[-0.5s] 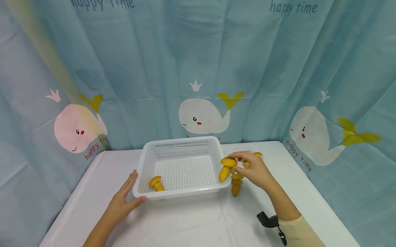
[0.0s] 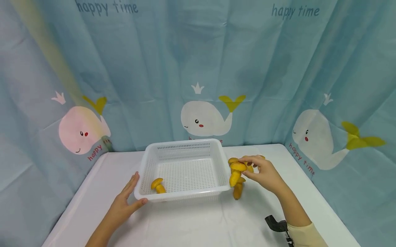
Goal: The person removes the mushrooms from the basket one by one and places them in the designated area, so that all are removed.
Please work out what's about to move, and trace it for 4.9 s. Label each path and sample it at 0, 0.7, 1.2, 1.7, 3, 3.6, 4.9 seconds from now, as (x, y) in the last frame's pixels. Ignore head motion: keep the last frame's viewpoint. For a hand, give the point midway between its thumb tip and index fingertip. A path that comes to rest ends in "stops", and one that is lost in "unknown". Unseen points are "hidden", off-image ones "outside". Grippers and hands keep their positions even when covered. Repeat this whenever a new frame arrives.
yellow mushroom: (236, 173) (247, 173) (251, 173) (254, 176) (256, 182) (256, 184) (256, 186)
right hand: (238, 168) (248, 167) (251, 167) (253, 170) (254, 176) (254, 178) (254, 173)

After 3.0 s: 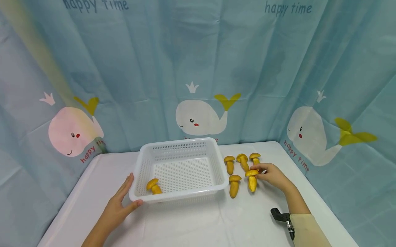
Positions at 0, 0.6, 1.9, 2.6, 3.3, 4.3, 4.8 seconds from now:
right hand: (250, 174) (250, 176) (250, 171) (248, 167) (240, 167) (239, 165) (232, 167)

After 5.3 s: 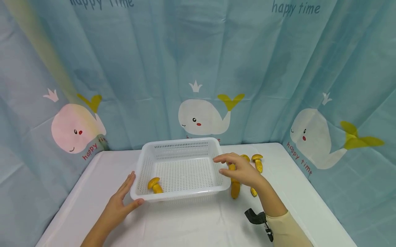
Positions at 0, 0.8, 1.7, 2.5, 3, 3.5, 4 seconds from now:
right hand: (213, 168) (190, 169) (164, 170) (147, 169) (146, 171) (147, 178) (150, 183)

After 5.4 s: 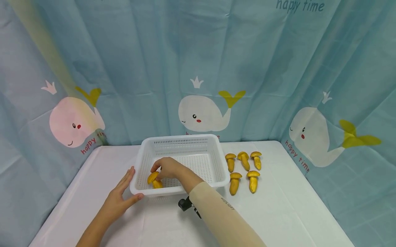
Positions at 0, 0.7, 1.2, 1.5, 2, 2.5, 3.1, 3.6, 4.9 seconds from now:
yellow mushroom: (155, 180) (158, 175) (164, 167) (170, 165) (179, 166) (193, 170) (209, 176) (224, 176) (257, 175)
right hand: (148, 178) (152, 168) (160, 160) (168, 157) (179, 158) (192, 161) (210, 167) (226, 167) (259, 165)

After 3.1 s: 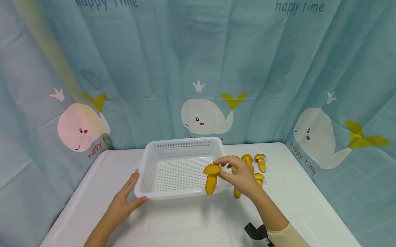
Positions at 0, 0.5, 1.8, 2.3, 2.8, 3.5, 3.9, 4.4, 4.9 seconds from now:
yellow mushroom: (212, 178) (226, 178) (261, 178) (269, 176) (273, 179) (273, 183) stops
right hand: (212, 170) (228, 170) (263, 168) (270, 168) (273, 171) (272, 176) stops

